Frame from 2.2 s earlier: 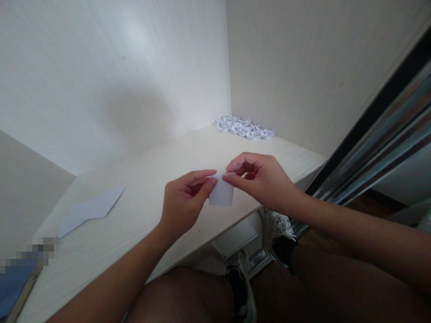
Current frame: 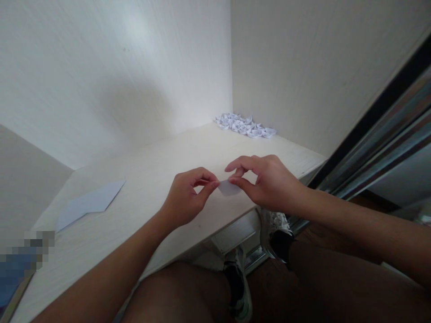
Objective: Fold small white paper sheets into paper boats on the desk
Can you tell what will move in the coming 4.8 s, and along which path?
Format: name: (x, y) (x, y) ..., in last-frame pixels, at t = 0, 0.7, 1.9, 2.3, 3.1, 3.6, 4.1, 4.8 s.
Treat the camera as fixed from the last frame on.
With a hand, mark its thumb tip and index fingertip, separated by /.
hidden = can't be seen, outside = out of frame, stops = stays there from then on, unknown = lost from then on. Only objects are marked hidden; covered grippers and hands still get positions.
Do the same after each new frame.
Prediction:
small white paper sheet: (228, 188) (227, 194) (226, 196) (223, 199) (215, 186) (214, 202) (221, 188) (215, 183)
left hand: (220, 181)/(218, 185) (222, 180)/(222, 187) (223, 183)/(220, 190) (223, 183)/(221, 191) (209, 167)/(205, 176) (225, 183)/(222, 192) (225, 183)/(225, 179) (226, 185)/(223, 178)
right hand: (232, 177)/(225, 172) (226, 180)/(223, 163) (229, 187)/(222, 175) (226, 190)/(214, 176) (242, 186)/(231, 169) (227, 198)/(222, 204) (230, 180)/(226, 174) (226, 188)/(226, 192)

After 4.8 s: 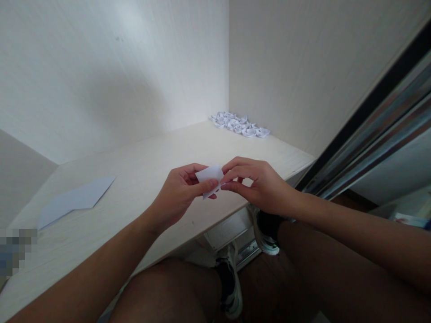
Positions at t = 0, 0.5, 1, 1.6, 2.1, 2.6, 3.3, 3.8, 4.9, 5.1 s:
small white paper sheet: (210, 179) (210, 179) (216, 169) (209, 168) (210, 169) (211, 171) (215, 174) (218, 173) (220, 183) (222, 192)
left hand: (221, 182)/(217, 175) (220, 177)/(217, 177) (209, 165)/(211, 165) (216, 174)/(214, 159) (214, 170)/(213, 162) (215, 171)/(215, 164) (216, 172)/(218, 168) (217, 172)/(212, 166) (222, 180)/(219, 177) (224, 188)/(223, 185)
right hand: (220, 185)/(220, 188) (223, 182)/(220, 186) (219, 174)/(225, 180) (211, 171)/(222, 171) (211, 167)/(217, 165) (211, 167)/(214, 167) (212, 171)/(216, 172) (218, 168)/(225, 170) (220, 180)/(221, 180) (221, 187)/(225, 194)

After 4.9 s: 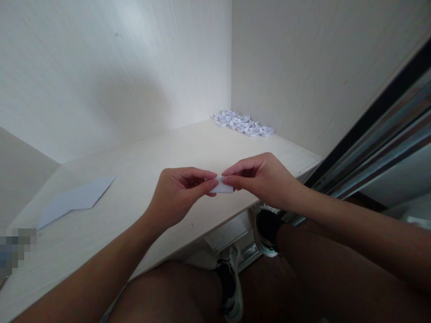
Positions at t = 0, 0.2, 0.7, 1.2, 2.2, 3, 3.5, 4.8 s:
small white paper sheet: (221, 185) (223, 194) (225, 205) (229, 184) (215, 178) (225, 185) (224, 187) (217, 165)
left hand: (222, 181)/(219, 178) (225, 189)/(224, 186) (228, 198)/(225, 194) (217, 176)/(211, 172) (230, 191)/(225, 201) (213, 174)/(210, 182) (224, 190)/(215, 205) (219, 176)/(217, 188)
right hand: (221, 181)/(221, 181) (222, 188)/(226, 196) (228, 196)/(229, 205) (232, 181)/(236, 189) (218, 177)/(225, 187) (228, 183)/(234, 192) (224, 189)/(230, 192) (220, 178)/(227, 170)

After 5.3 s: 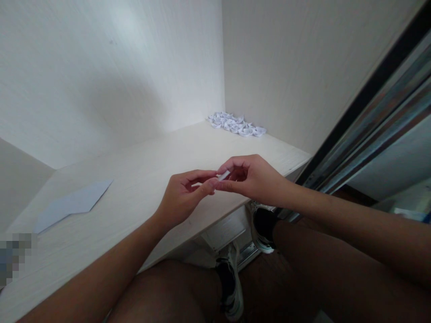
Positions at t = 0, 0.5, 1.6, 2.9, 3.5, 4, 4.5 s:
small white paper sheet: (217, 179) (220, 179) (213, 194) (200, 201) stops
left hand: (218, 181)/(220, 175) (220, 186)/(220, 177) (212, 188)/(209, 191) (197, 192)/(196, 196) (188, 199)/(197, 198) (192, 198)/(201, 202) (190, 205)/(203, 204)
right hand: (213, 188)/(218, 178) (214, 191)/(213, 176) (223, 192)/(219, 190) (207, 201)/(208, 207) stops

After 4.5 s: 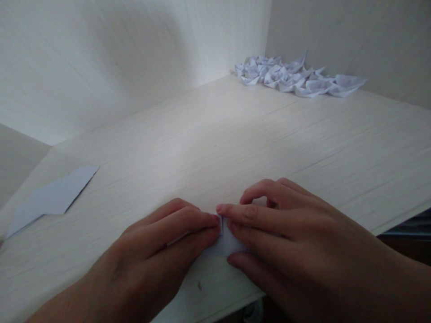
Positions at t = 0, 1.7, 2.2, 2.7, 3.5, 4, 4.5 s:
left hand: (201, 240)/(227, 243) (202, 250)/(225, 235) (199, 248)/(221, 237) (204, 250)/(224, 237) (218, 248)/(234, 237) (197, 300)/(219, 258) (209, 257)/(222, 235)
right hand: (233, 241)/(232, 245) (234, 239)/(232, 245) (232, 245)/(232, 249) (228, 246)/(234, 249) (240, 239)/(231, 235) (234, 234)/(224, 221) (240, 233)/(223, 213)

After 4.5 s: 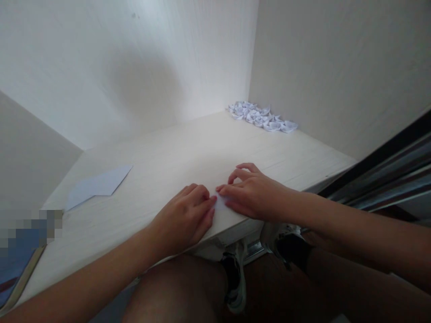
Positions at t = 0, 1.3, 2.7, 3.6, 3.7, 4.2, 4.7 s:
small white paper sheet: (220, 203) (224, 205) (226, 210) (229, 207) stops
left hand: (212, 208)/(219, 202) (222, 230)/(227, 209) (222, 225)/(228, 205) (221, 233)/(228, 207) (222, 237)/(228, 208) (222, 238)/(229, 210) (220, 234)/(230, 207)
right hand: (228, 201)/(219, 193) (226, 194)/(223, 189) (225, 193)/(229, 200) (226, 191)/(228, 195) (227, 192)/(228, 195) (230, 189)/(226, 186) (234, 198)/(226, 201)

